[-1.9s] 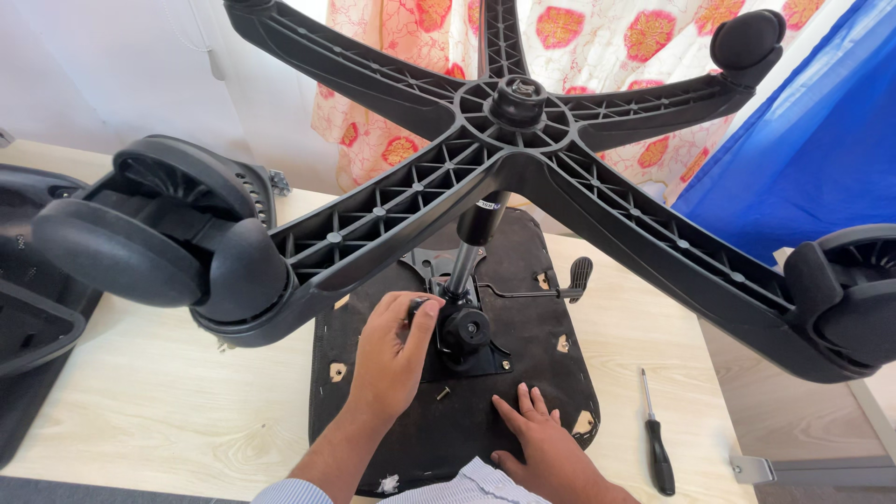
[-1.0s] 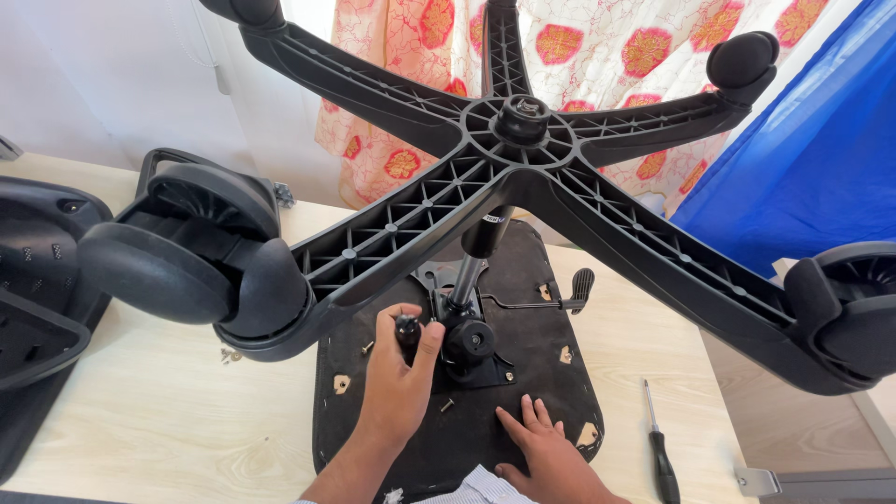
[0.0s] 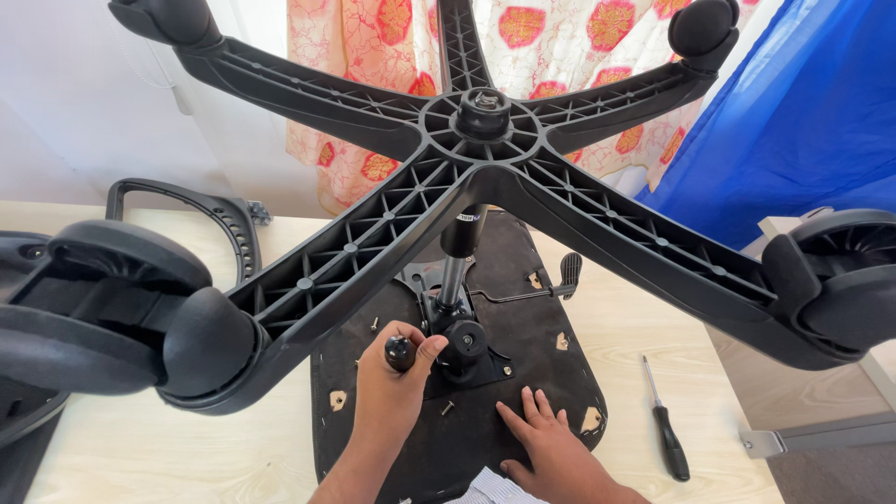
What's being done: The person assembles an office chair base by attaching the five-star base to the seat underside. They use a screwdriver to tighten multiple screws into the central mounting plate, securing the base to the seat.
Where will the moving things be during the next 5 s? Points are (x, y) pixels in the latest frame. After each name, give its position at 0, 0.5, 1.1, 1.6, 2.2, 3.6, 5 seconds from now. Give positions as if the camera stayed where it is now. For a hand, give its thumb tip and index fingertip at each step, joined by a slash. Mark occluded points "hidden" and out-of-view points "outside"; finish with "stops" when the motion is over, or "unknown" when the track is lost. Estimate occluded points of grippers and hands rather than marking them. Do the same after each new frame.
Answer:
black-handled screwdriver: (400, 351) (410, 328) (416, 334) (407, 346) (419, 332) hidden (423, 334)
left hand: (441, 338)/(427, 352) (418, 325)/(429, 309) (455, 327)/(413, 345) (448, 324)/(431, 345) (440, 322)/(435, 314) (430, 318)/(442, 314) (436, 327)/(448, 320)
right hand: (504, 472)/(500, 404) (506, 469)/(503, 403) (521, 459)/(510, 392) stops

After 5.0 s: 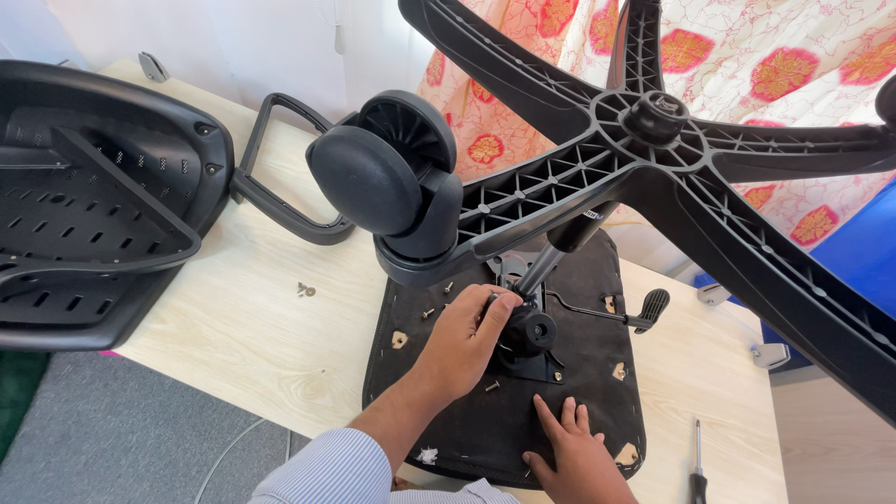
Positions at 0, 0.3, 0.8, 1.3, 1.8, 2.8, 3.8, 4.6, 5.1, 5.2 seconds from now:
black-handled screwdriver: (490, 302) (495, 305) (484, 319) (467, 305) (474, 284) (465, 320) (471, 321) (493, 300) (504, 318) (506, 327)
left hand: (507, 299)/(516, 300) (521, 306)/(519, 303) (517, 315)/(485, 317) (504, 298)/(486, 311) (489, 282)/(494, 286) (503, 307)/(484, 318) (505, 310)/(467, 320) (499, 300)/(513, 280) (538, 325)/(523, 312) (540, 336)/(505, 327)

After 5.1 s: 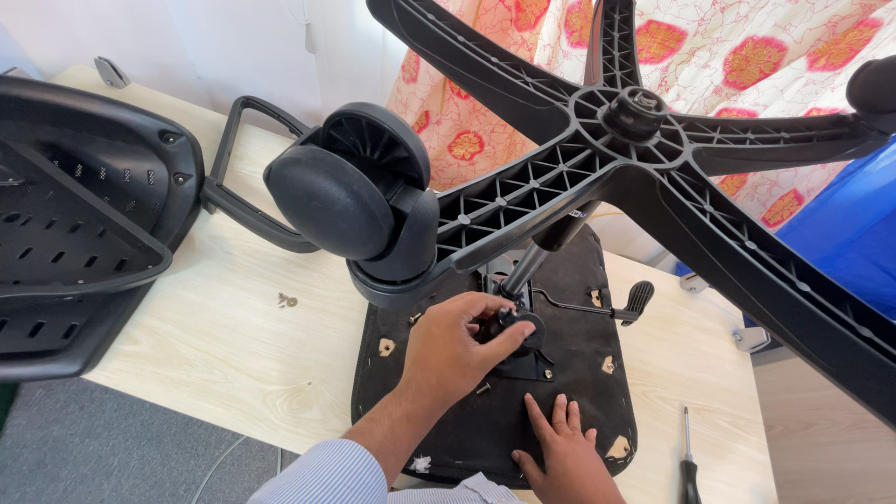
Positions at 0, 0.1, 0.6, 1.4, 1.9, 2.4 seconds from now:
black-handled screwdriver: (493, 323) (496, 331) (459, 332) (471, 315) (438, 333) (423, 328)
left hand: (528, 329)/(512, 316) (530, 340)/(495, 332) (499, 319)/(478, 343) (484, 313)/(484, 317) (477, 320)/(450, 332) (441, 324)/(442, 320)

